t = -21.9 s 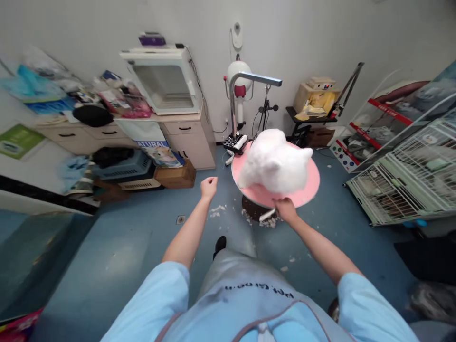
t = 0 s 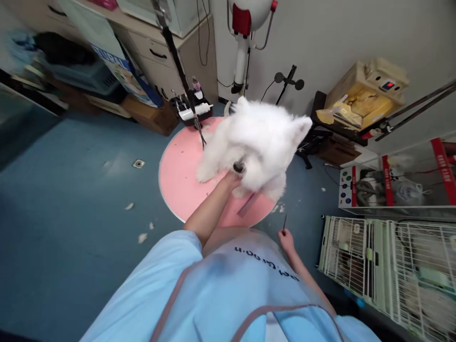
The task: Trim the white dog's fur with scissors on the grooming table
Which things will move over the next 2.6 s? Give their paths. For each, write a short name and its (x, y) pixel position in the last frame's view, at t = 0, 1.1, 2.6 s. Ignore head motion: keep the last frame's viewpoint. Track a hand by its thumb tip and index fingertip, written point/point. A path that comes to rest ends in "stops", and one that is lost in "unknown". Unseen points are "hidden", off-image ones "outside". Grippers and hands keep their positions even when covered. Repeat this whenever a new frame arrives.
grooming scissors: (284, 225) (241, 238) (218, 224)
left hand: (248, 160)/(249, 162) (244, 159)/(241, 161) (260, 210)/(258, 204)
right hand: (276, 230)/(274, 235) (247, 238)/(247, 236) (236, 225)/(234, 225)

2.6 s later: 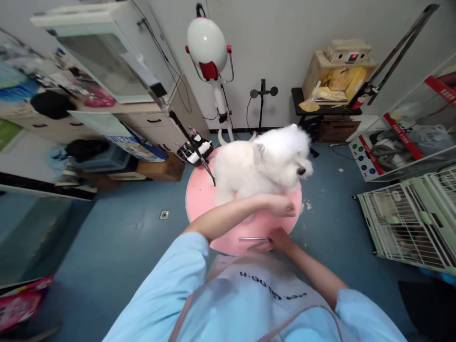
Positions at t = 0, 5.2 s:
grooming scissors: (256, 240) (299, 136)
right hand: (273, 236)/(271, 236) (285, 148)/(289, 147)

